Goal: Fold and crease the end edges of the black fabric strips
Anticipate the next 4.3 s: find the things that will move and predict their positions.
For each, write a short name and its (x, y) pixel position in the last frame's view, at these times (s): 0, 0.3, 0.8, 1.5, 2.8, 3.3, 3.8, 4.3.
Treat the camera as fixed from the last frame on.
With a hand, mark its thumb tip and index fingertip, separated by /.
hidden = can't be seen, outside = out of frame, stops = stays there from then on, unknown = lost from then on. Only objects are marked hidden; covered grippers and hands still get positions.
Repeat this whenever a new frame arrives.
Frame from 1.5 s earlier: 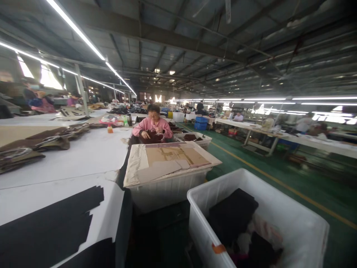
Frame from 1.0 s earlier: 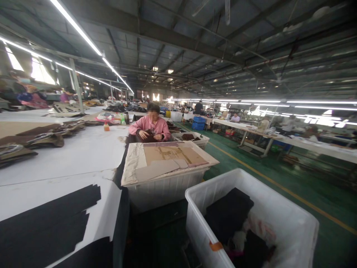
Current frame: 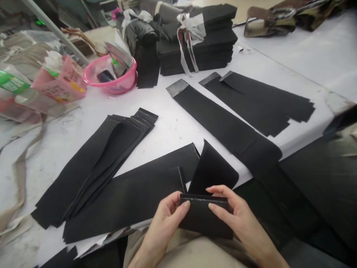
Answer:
black fabric strip: (210, 195) (210, 195) (210, 194) (209, 192) hidden (213, 192) (171, 157) (150, 144)
left hand: (191, 200)/(192, 206) (189, 199)/(189, 205) (189, 198)/(190, 205) (187, 194)/(184, 204) unknown
right hand: (211, 202)/(209, 191) (207, 196)/(205, 195) (208, 194)/(205, 194) (205, 193)/(203, 198) unknown

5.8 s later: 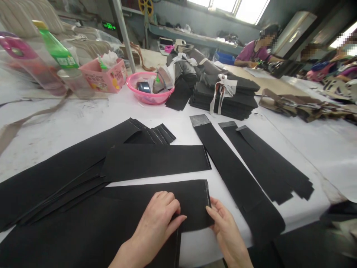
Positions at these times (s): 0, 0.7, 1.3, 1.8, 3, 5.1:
black fabric strip: (156, 195) (157, 196) (156, 196) (157, 196) (165, 217) (236, 258)
black fabric strip: (95, 229) (97, 230) (96, 230) (97, 230) (114, 216) (95, 216)
left hand: (182, 214)/(178, 216) (180, 215)/(176, 218) (180, 214)/(176, 218) (180, 214)/(176, 218) (160, 177)/(152, 182) outside
right hand: (207, 204)/(204, 196) (210, 205)/(205, 195) (210, 206)/(206, 195) (209, 205)/(206, 196) (219, 214)/(214, 200) (237, 204)/(231, 200)

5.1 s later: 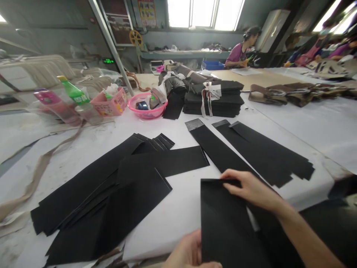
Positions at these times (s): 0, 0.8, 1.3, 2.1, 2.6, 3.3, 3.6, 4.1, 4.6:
black fabric strip: (229, 227) (204, 235) (200, 229) (198, 227) (198, 225) (198, 225) (202, 224) (206, 231) (206, 236)
left hand: outside/(234, 246) (194, 232)/(192, 205) (197, 233)/(192, 204) (184, 193)/(187, 193) (181, 190)/(184, 192) (183, 191)/(184, 191) (189, 189)/(187, 192) (199, 195)/(198, 194) (200, 199)/(199, 200)
right hand: (227, 186)/(222, 184) (195, 195)/(198, 197) (194, 191)/(192, 194) (193, 189)/(194, 193) (193, 189)/(194, 192) (193, 188)/(195, 192) (198, 187)/(199, 192) (200, 192)/(202, 197) (207, 192)/(206, 197)

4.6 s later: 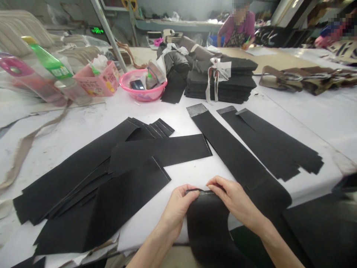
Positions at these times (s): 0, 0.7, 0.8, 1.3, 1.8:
black fabric strip: (209, 234) (210, 237) (211, 237) (212, 242) (210, 243)
left hand: (202, 193)/(201, 193) (206, 195)/(203, 195) (206, 198)/(203, 199) (204, 205)/(200, 210) (202, 202)/(198, 210)
right hand: (210, 185)/(209, 190) (210, 193)/(210, 198) (210, 194)/(211, 200) (213, 199)/(214, 205) (209, 198)/(214, 208)

